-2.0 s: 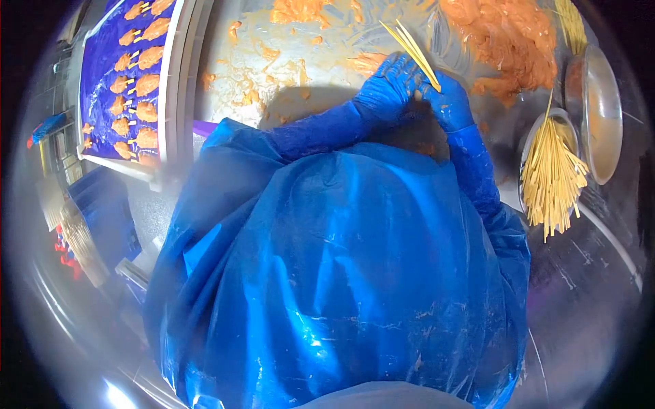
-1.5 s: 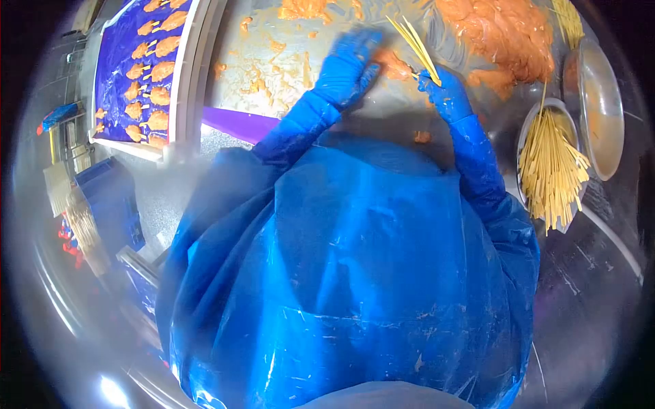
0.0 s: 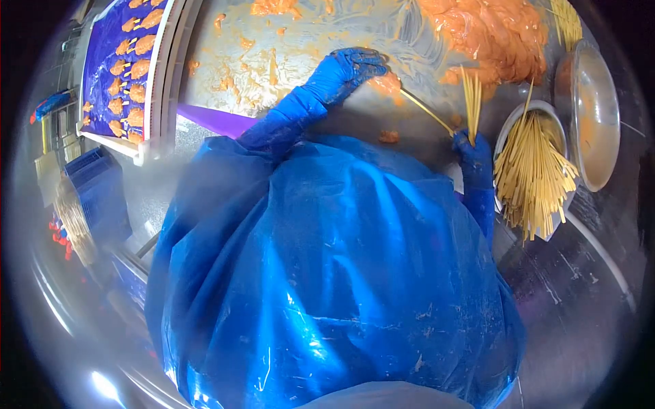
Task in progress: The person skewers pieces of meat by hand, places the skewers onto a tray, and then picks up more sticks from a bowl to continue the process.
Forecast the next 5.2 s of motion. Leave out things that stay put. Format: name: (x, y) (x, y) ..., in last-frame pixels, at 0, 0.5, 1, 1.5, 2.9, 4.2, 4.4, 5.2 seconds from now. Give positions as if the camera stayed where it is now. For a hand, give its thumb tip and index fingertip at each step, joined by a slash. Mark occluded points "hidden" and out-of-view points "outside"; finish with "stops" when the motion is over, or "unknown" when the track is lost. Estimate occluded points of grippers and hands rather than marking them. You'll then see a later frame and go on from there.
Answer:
bunch of bamboo sticks: (472, 104) (471, 106) (469, 104) (468, 96) (466, 117) (449, 103) (445, 97) (435, 91)
marinated meat piece: (380, 82) (375, 68) (378, 66) (376, 66) (372, 64) stops
bamboo skewer stick: (426, 110) (420, 106) (423, 104) (422, 101) (420, 110) (413, 102) (412, 101) (407, 96)
left hand: (374, 78)/(388, 73) (382, 81)/(392, 74) (384, 81)/(394, 75) (386, 83)/(395, 77) (370, 74)/(380, 62) (372, 77)/(382, 64) (372, 78)/(383, 64) (359, 66)/(370, 56)
right hand: (454, 133)/(456, 136) (456, 133)/(454, 135) (456, 131)/(458, 136) (456, 122)/(456, 122) (452, 147)/(452, 140) (440, 131)/(441, 126) (439, 121)/(439, 124) (433, 119)/(432, 115)

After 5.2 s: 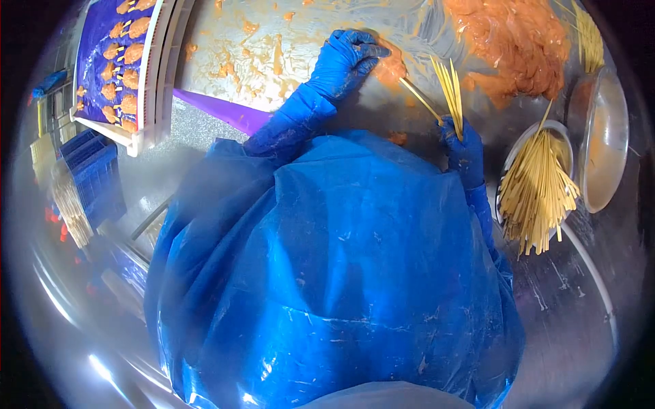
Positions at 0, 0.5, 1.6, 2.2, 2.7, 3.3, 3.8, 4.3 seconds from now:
bunch of bamboo sticks: (450, 95) (448, 93) (447, 93) (440, 82) (427, 88) (423, 79) (424, 75) (426, 72)
bamboo skewer stick: (420, 97) (418, 95) (420, 96) (417, 91) (412, 93) (409, 87) stops
left hand: (373, 62)/(386, 53) (373, 63)/(387, 54) (376, 66)/(389, 52) (352, 45)/(358, 32) (369, 54)/(376, 43) (369, 56)/(378, 43) (354, 45)/(355, 34) (362, 47)/(369, 38)
right hand: (445, 125)/(444, 119) (445, 122)/(445, 117) (442, 120)/(444, 118) (436, 112)/(435, 109) (427, 116)/(428, 113) (425, 106)/(424, 107) (425, 105)/(422, 104) (425, 102)/(423, 98)

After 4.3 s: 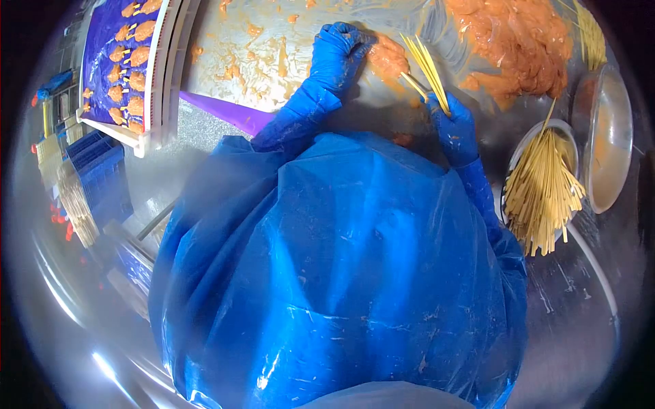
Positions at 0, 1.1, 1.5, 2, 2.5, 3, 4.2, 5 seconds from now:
bunch of bamboo sticks: (429, 72) (423, 68) (422, 67) (423, 67) (430, 64) (440, 65) outside (84, 68)
marinated meat piece: (385, 55) (385, 59) (386, 64) (391, 69) (387, 69) (382, 68) (149, 44) (72, 103)
bamboo skewer stick: (413, 85) (417, 89) (417, 91) (420, 93) (420, 92) (422, 95) (206, 28) (84, 84)
left hand: (365, 48)/(371, 39) (407, 101)/(412, 63) (409, 103)/(413, 66) (405, 106)/(415, 69) (371, 63)/(371, 24) (404, 86)/(426, 73) (131, 154)/(129, 141) (98, 156)/(94, 150)
right hand: (428, 102)/(426, 98) (424, 99)/(427, 103) (424, 97)/(425, 101) (424, 98)/(425, 100) (429, 98)/(426, 94) (433, 98)/(431, 95) (273, 11)/(280, 12) (89, 77)/(93, 76)

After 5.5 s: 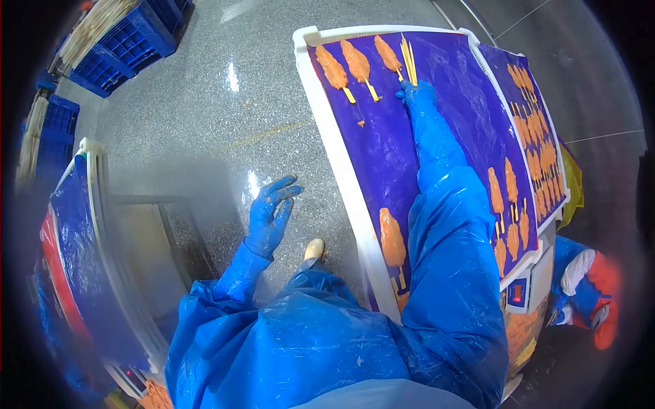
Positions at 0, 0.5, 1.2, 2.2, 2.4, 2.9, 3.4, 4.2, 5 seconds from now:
bunch of bamboo sticks: (409, 61) (451, 107) (470, 378) (464, 381) (463, 377) (465, 377) (464, 375) (460, 372) (460, 371)
marinated meat piece: hidden hidden hidden (487, 354) (482, 349) (471, 352) (465, 363) (465, 362) (460, 359)
bamboo skewer stick: hidden (470, 97) (466, 370) (459, 373) (460, 368) (460, 369) (459, 368) (455, 368) (453, 369)
left hand: (291, 202)/(301, 190) (319, 218)/(325, 205) (483, 363)/(486, 362) (487, 354)/(493, 350) (480, 352)/(483, 348) (465, 353)/(474, 347) (458, 362)/(466, 364) (463, 360)/(470, 360) (460, 358)/(465, 358)
right hand: (400, 80)/(402, 88) (459, 130)/(456, 130) (458, 383)/(456, 378) (452, 385)/(450, 381) stops

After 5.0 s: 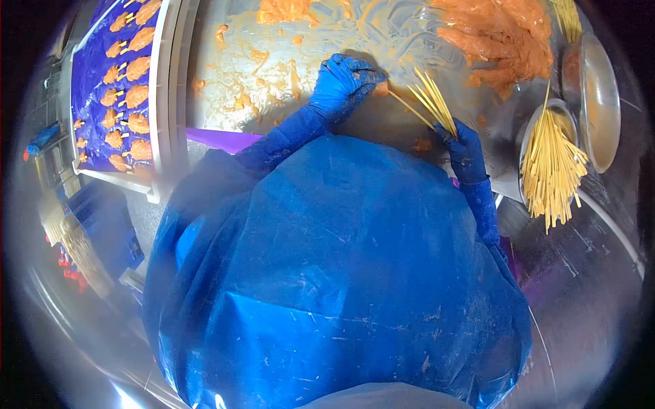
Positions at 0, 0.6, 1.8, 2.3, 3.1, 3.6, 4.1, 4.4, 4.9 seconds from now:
bunch of bamboo sticks: (435, 101) (426, 91) (409, 80) (405, 76) (392, 66) (417, 81) (417, 80) (419, 73) (410, 70)
marinated meat piece: (372, 86) (373, 86) (365, 85) (357, 79) (352, 76) stops
bamboo skewer stick: (411, 109) (408, 105) (398, 97) (394, 94) (387, 88) (395, 97) (395, 99) (395, 92) (393, 91)
left hand: (370, 85)/(380, 76) (376, 86)/(385, 79) (364, 90)/(370, 76) (345, 75)/(352, 64) (346, 74)/(352, 59) (331, 68)/(337, 58) (337, 72)/(343, 60) stops
right hand: (437, 129)/(436, 122) (432, 118)/(433, 115) (420, 105)/(420, 102) (415, 102)/(411, 99) (403, 93)/(400, 88) (420, 113)/(419, 105) (419, 113)/(416, 106) (421, 105)/(418, 98) (415, 102)/(410, 96)

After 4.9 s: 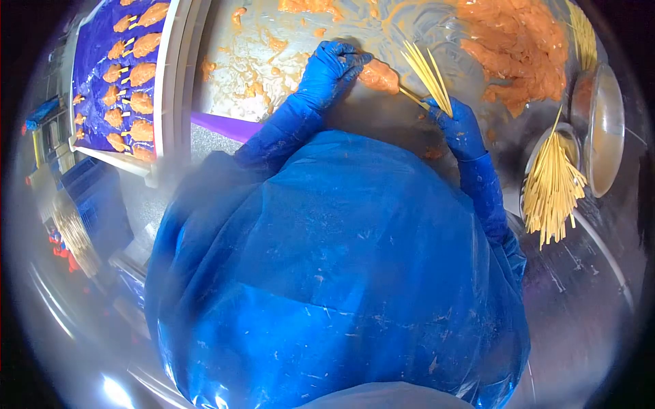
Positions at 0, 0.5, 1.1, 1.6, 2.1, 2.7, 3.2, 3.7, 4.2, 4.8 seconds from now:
bunch of bamboo sticks: (430, 78) (431, 81) (429, 77) (458, 77) (494, 88) (351, 16) (501, 109) (494, 113) (500, 120) (499, 127)
marinated meat piece: (378, 76) (387, 85) (375, 78) (397, 84) (345, 58) (287, 37) (296, 36) stops
bamboo skewer stick: (412, 97) (417, 103) (421, 109) (436, 114) (471, 124) (333, 52) (341, 53) stops
marinated meat piece: hidden hidden hidden hidden hidden hidden (492, 65) (457, 71) (439, 91) (439, 96)
left hand: (358, 69)/(369, 58) (385, 93)/(403, 63) (411, 118)/(422, 84) (364, 108)/(368, 86) (370, 98)/(381, 89) (302, 103)/(302, 86) (490, 74)/(495, 65) (447, 79)/(455, 63) (425, 71)/(425, 59) (437, 92)/(445, 86)
right hand: (431, 110)/(426, 103) (432, 113)/(427, 106) (430, 113)/(425, 104) (441, 119)/(436, 110) (466, 109)/(462, 130) (354, 47)/(350, 48) (488, 135)/(482, 133) (477, 139)/(476, 136) (483, 147)/(483, 142) (484, 150)/(488, 146)

